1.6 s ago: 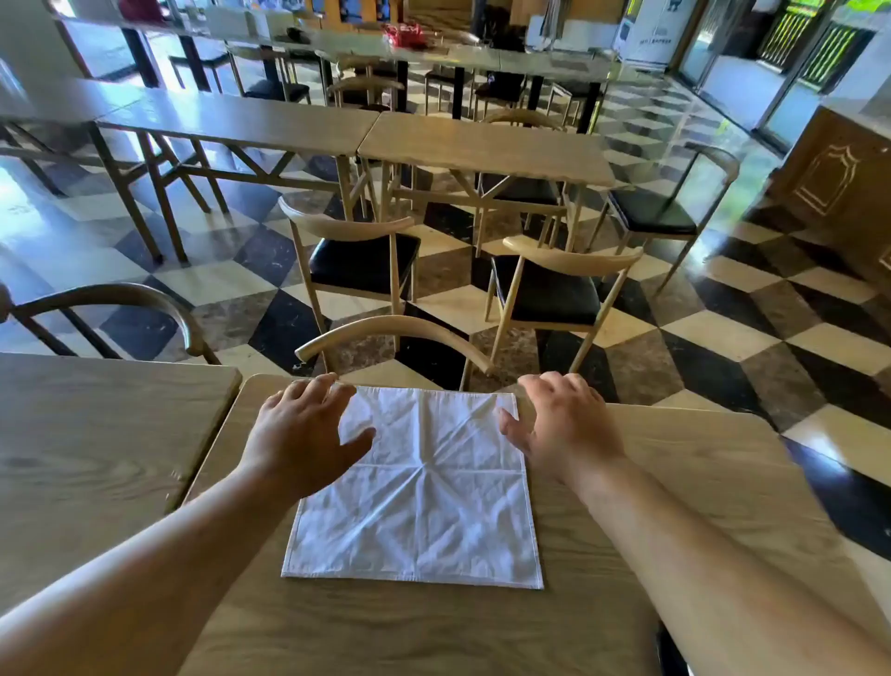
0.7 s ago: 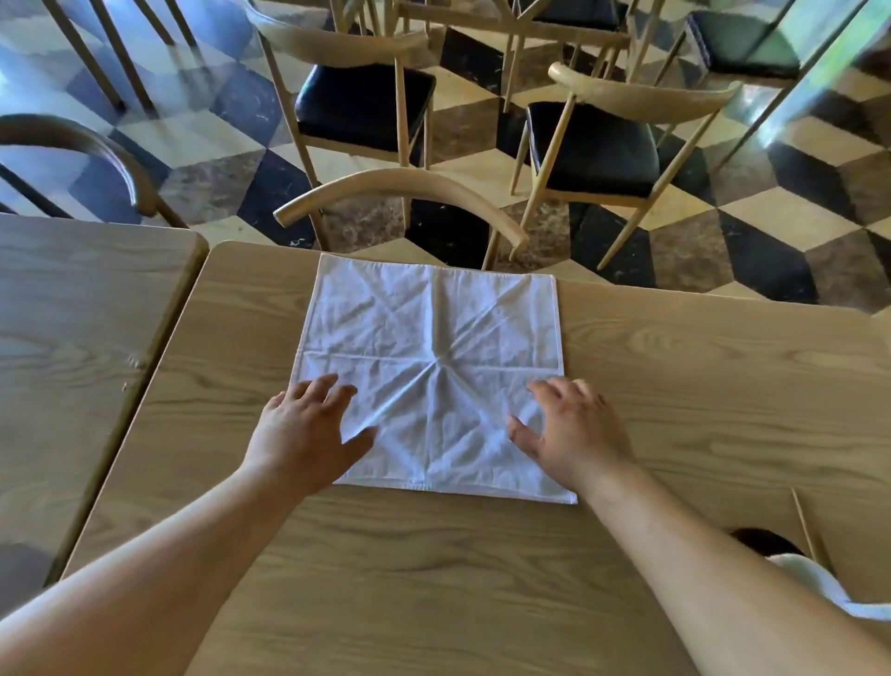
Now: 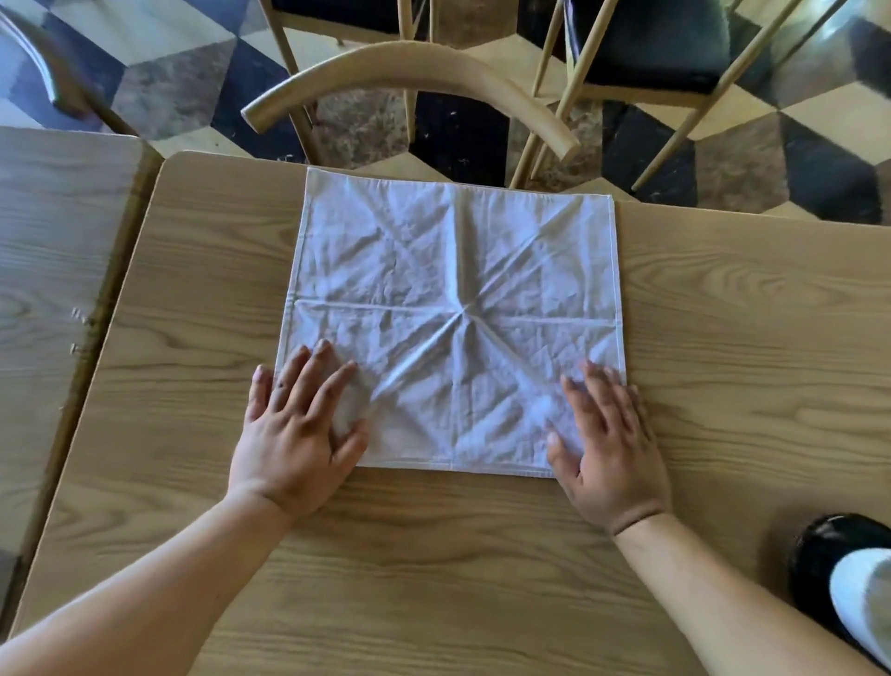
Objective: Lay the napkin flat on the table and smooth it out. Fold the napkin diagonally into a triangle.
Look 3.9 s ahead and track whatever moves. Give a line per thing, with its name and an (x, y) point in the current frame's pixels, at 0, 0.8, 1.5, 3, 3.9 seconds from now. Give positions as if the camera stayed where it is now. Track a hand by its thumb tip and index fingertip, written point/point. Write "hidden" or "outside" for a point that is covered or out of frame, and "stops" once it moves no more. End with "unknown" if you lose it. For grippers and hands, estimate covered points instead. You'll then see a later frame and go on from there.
white cloth napkin: (458, 321) (453, 320) (450, 410) (437, 497) (366, 482)
left hand: (360, 424)/(348, 363) (362, 423)/(348, 361) (338, 523)/(326, 445) (287, 485)/(245, 440) (271, 467)/(229, 417)
right hand: (553, 433)/(570, 379) (561, 434)/(574, 375) (551, 544)/(576, 479) outside/(609, 664) (373, 445)/(376, 444)

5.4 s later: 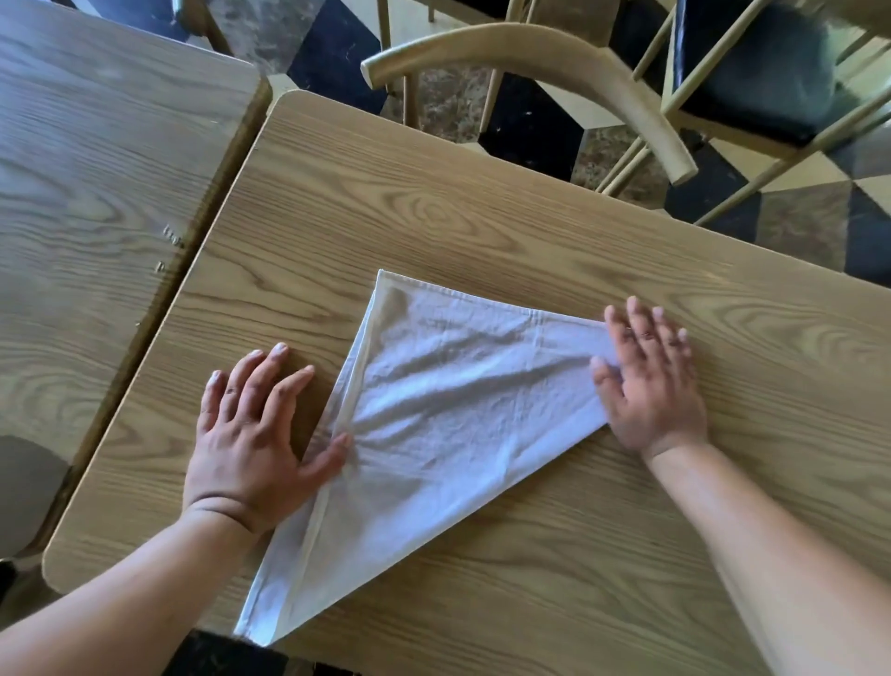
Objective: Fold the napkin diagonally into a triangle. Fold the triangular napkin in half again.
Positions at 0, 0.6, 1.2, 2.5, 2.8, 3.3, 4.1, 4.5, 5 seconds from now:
white cloth napkin: (425, 418) (418, 396) (427, 417) (407, 445) (364, 472) (369, 473) (379, 464) (379, 459) (382, 442)
left hand: (343, 439)/(302, 372) (512, 412)/(499, 365) (356, 569)/(354, 473) (315, 569)/(297, 519) (258, 585)/(253, 544) (255, 595)/(255, 543) (275, 609)/(252, 540) (272, 602)/(249, 540) (423, 526)/(433, 492)
right hand: (598, 360)/(613, 314) (605, 357)/(620, 309) (605, 357)/(619, 310) (581, 378)/(585, 359) (414, 481)/(401, 474) (322, 610)/(300, 612) (331, 639)/(317, 581) (508, 550)/(511, 484) (508, 548)/(512, 483)

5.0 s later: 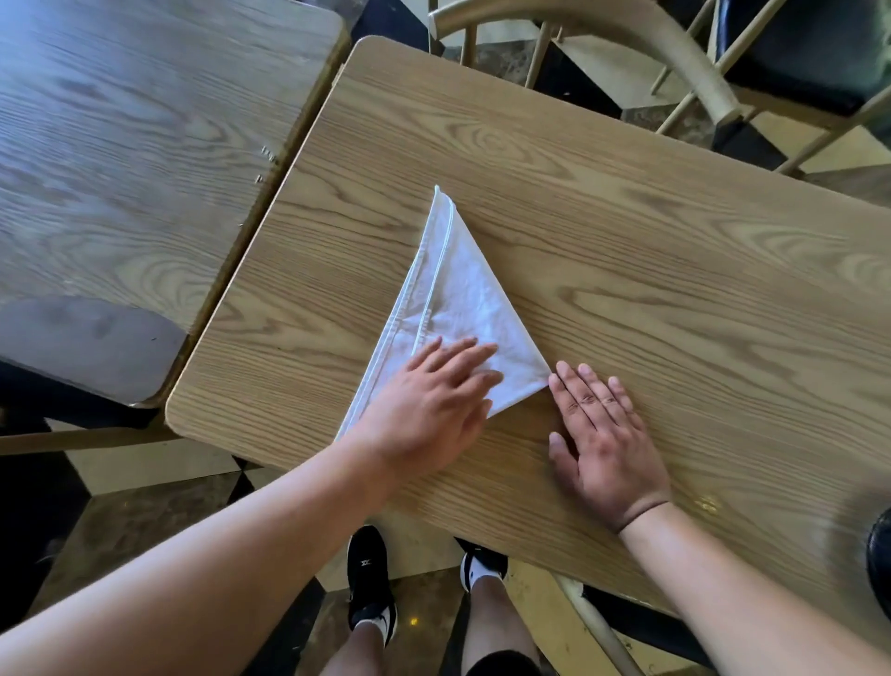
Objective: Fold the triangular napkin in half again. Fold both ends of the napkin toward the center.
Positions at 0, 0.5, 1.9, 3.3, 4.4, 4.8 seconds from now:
white cloth napkin: (445, 332) (443, 347) (450, 343) (453, 364) (415, 288) (436, 288)
left hand: (483, 398)/(490, 374) (503, 374)/(520, 341) (403, 442)/(401, 393) (396, 353)/(354, 280) (377, 326)/(353, 281) (378, 327)/(353, 283)
right hand: (556, 430)/(560, 377) (555, 433)/(558, 375) (559, 433)/(558, 378) (419, 532)/(421, 465) (411, 252)/(437, 259) (418, 221)/(442, 229)

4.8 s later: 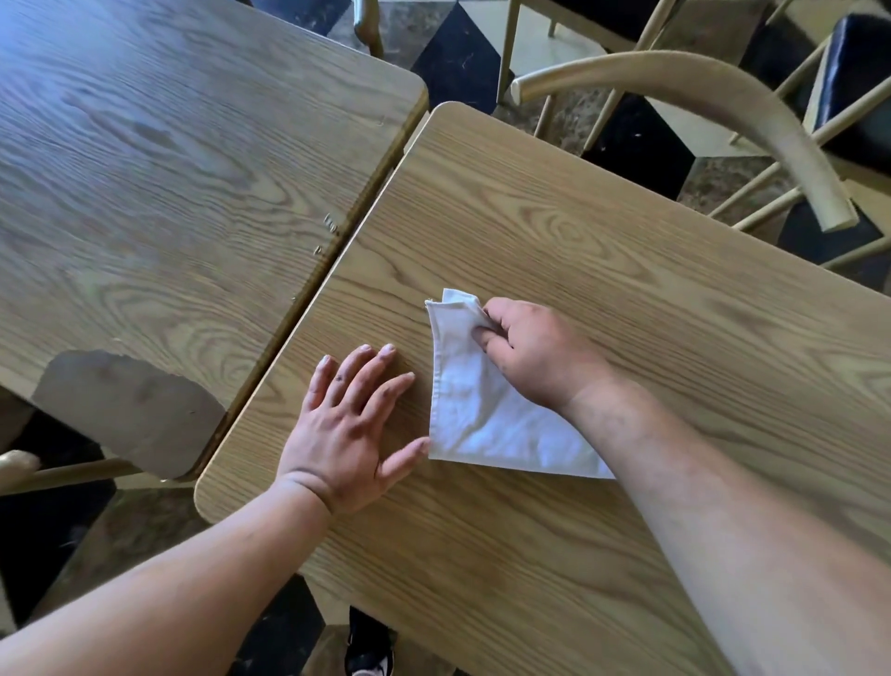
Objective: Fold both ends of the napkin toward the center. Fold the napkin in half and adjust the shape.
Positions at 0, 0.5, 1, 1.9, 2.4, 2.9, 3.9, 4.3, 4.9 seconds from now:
white cloth napkin: (491, 407) (488, 401) (494, 402) (489, 396) (498, 407) (499, 422) (537, 516) (541, 507) (531, 481)
left hand: (423, 434)/(401, 373) (431, 446)/(403, 373) (433, 445)/(402, 373) (567, 469)/(586, 435) (482, 359)/(491, 301) (477, 380)/(471, 322) (518, 556)/(498, 565) (502, 510)/(456, 394) (492, 481)/(459, 374)
right hand: (481, 329)/(507, 345) (476, 405)/(487, 360) (551, 479)/(573, 417) (592, 471)/(607, 420) (597, 477)/(608, 420) (593, 480)/(607, 421) (530, 607)/(525, 534) (544, 603)/(531, 582) (535, 461)/(558, 484)

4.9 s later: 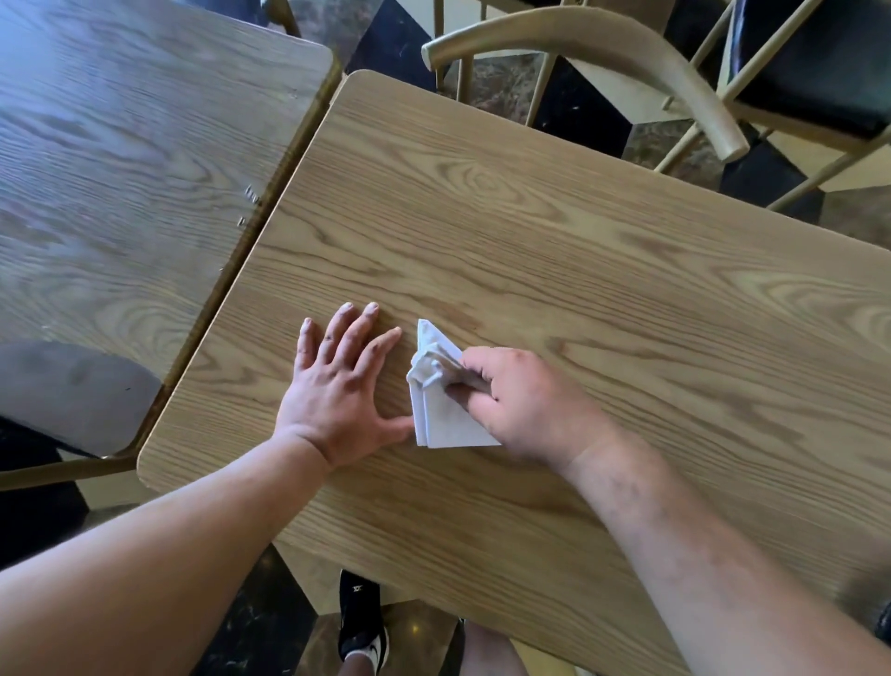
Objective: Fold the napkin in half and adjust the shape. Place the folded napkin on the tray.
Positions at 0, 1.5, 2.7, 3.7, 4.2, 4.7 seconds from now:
white cloth napkin: (452, 404) (450, 390) (461, 387) (458, 392) (458, 400) (637, 457)
left hand: (427, 418)/(391, 326) (406, 383)/(407, 335) (497, 415)/(501, 360) (426, 370)/(423, 327) (430, 381)/(410, 366) (608, 487)/(585, 484)
right hand: (457, 388)/(475, 402) (425, 349)/(451, 303) (535, 385)/(540, 339) (537, 387)/(539, 339) (535, 388)/(537, 346) (634, 471)/(618, 469)

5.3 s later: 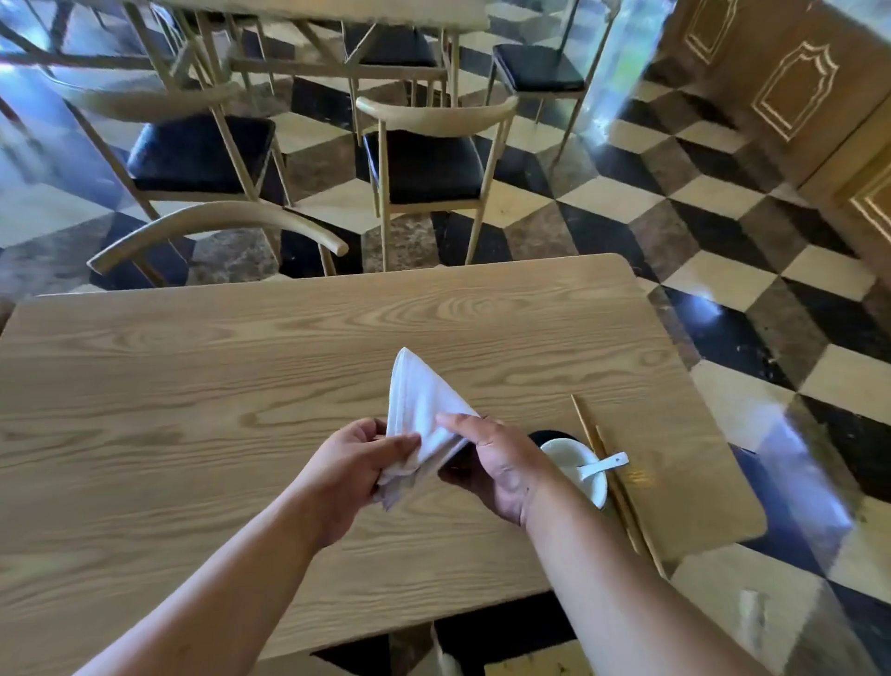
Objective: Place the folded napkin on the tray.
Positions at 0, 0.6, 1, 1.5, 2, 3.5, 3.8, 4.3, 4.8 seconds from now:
white cloth napkin: (420, 422) (591, 388) (658, 411) (689, 444) (673, 437) (661, 442) (660, 438) stops
left hand: (422, 440)/(412, 442) (588, 375)/(583, 376) (661, 358)/(644, 350) (672, 390)/(673, 385) (661, 393)/(661, 386) (677, 411)/(684, 391) (694, 459)/(719, 442) (672, 409)/(681, 396) (656, 414)/(657, 376)
right hand: (429, 421)/(439, 430) (594, 418)/(582, 408) (672, 445)/(660, 441) (718, 478)/(713, 469) (702, 468)/(710, 443) (670, 483)/(694, 458) (670, 483)/(691, 456) (670, 483)/(694, 458) (673, 476)/(688, 456)

